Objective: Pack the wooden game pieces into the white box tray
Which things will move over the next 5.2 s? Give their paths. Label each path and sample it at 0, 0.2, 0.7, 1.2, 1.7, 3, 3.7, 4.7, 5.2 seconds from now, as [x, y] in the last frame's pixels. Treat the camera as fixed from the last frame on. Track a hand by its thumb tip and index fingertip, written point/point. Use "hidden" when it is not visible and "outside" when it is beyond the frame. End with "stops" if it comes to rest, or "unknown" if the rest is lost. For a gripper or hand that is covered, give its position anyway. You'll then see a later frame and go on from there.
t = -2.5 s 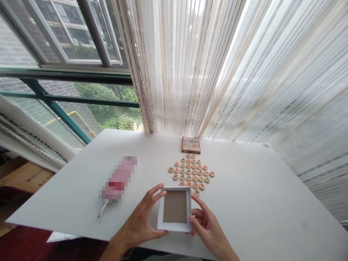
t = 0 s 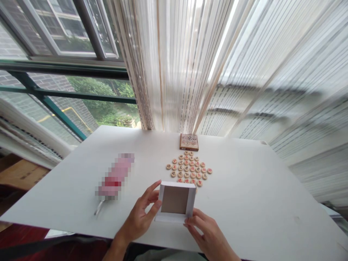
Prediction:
white box tray: [175, 202] [174, 204] [177, 218] [179, 221] [176, 224] [167, 208] stops
round wooden game piece: [168, 167] [168, 167] [168, 167] [168, 167] [168, 167] [168, 167] [168, 167] [168, 165] [185, 186]
left hand: [159, 200]/[159, 181] [159, 200]/[160, 181] [163, 204]/[166, 188] [166, 205]/[169, 190] [164, 199]/[168, 192] [153, 195]/[157, 186] [159, 174]/[163, 168] [169, 168]/[171, 163] [184, 191]/[187, 182]
right hand: [189, 225]/[183, 225] [187, 231]/[185, 207] [196, 209]/[193, 193] [196, 208]/[193, 200] [192, 209]/[189, 201] [185, 217]/[180, 205] [186, 211]/[180, 204] [188, 208]/[183, 202] [193, 194]/[191, 188]

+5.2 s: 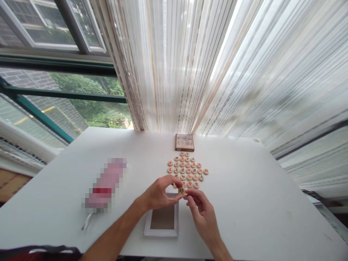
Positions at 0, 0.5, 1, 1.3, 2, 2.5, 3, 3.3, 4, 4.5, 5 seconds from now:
round wooden game piece: [182, 191] [188, 198] [187, 202] [187, 201] [187, 202] [189, 202] [186, 203] [181, 207] [177, 207] [175, 208] [175, 202]
left hand: [181, 196]/[183, 187] [164, 198]/[168, 191] [150, 203]/[154, 194] [151, 202]/[156, 194] [153, 198]/[156, 193] [151, 198]/[155, 193] [169, 209]/[173, 202] [176, 211]/[178, 203] [175, 214]/[178, 202] [174, 214]/[177, 204] [149, 202]/[153, 192]
right hand: [190, 198]/[188, 192] [190, 200]/[189, 196] [188, 207]/[187, 201] [188, 208]/[187, 201] [189, 207]/[188, 202] [190, 207]/[188, 201] [188, 209]/[185, 200] [182, 213]/[181, 202] [180, 214]/[176, 202] [180, 213]/[175, 204] [178, 206]/[176, 203]

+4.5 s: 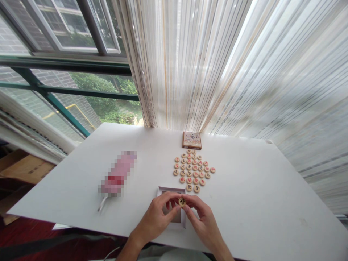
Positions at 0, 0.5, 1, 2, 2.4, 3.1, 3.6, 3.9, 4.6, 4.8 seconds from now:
round wooden game piece: [182, 201] [181, 196] [164, 192] stops
left hand: [180, 206]/[183, 197] [156, 193]/[160, 185] stops
right hand: [186, 206]/[182, 197] [184, 199]/[182, 196] [167, 194]/[165, 193] [166, 193]/[164, 196] [164, 197]/[158, 195] [166, 198]/[161, 191] [165, 198]/[159, 197] [167, 195]/[160, 193] [166, 196]/[160, 194] [165, 196]/[162, 196]

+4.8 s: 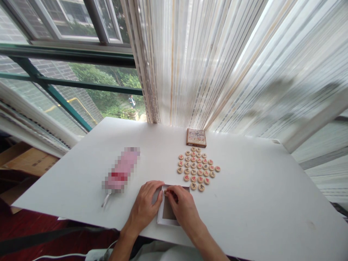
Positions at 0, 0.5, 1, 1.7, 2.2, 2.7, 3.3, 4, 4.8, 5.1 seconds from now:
right hand: [170, 194]/[166, 193] [171, 194]/[166, 193] [175, 201]/[164, 192] [175, 202]/[164, 194] [175, 203]/[163, 193] [175, 204]/[163, 192] [175, 203]/[163, 191] [204, 207]/[196, 199] [198, 206]/[189, 197] [198, 207]/[189, 197]

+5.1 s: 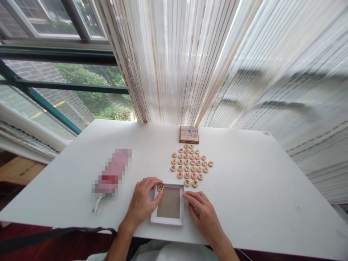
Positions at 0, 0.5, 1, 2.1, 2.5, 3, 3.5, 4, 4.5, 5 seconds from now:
left hand: [160, 190]/[162, 184] [160, 189]/[162, 184] [160, 189]/[162, 183] [159, 186]/[160, 181] [157, 175]/[161, 173] [179, 151]/[181, 149] [181, 161]/[182, 161] stops

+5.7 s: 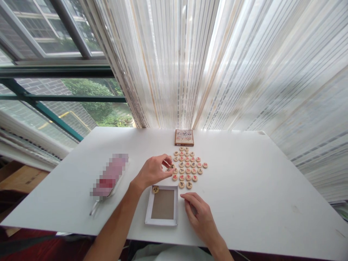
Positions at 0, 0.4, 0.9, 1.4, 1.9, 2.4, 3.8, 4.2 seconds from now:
round wooden game piece: [172, 167] [158, 169] [176, 160] [177, 167] [177, 167] [178, 168] [179, 170] [179, 171]
left hand: [173, 169]/[171, 165] [161, 172]/[161, 166] [175, 165]/[175, 158] [177, 172]/[179, 164] [178, 172]/[180, 164] [178, 173]/[180, 165] [178, 174]/[181, 171] [178, 175]/[180, 170]
right hand: [188, 202]/[180, 196] [188, 202]/[180, 197] [181, 166]/[180, 162] [179, 169]/[179, 166] [180, 172]/[179, 166] [182, 173]/[179, 166] [180, 173]/[182, 171] [182, 171]/[181, 170]

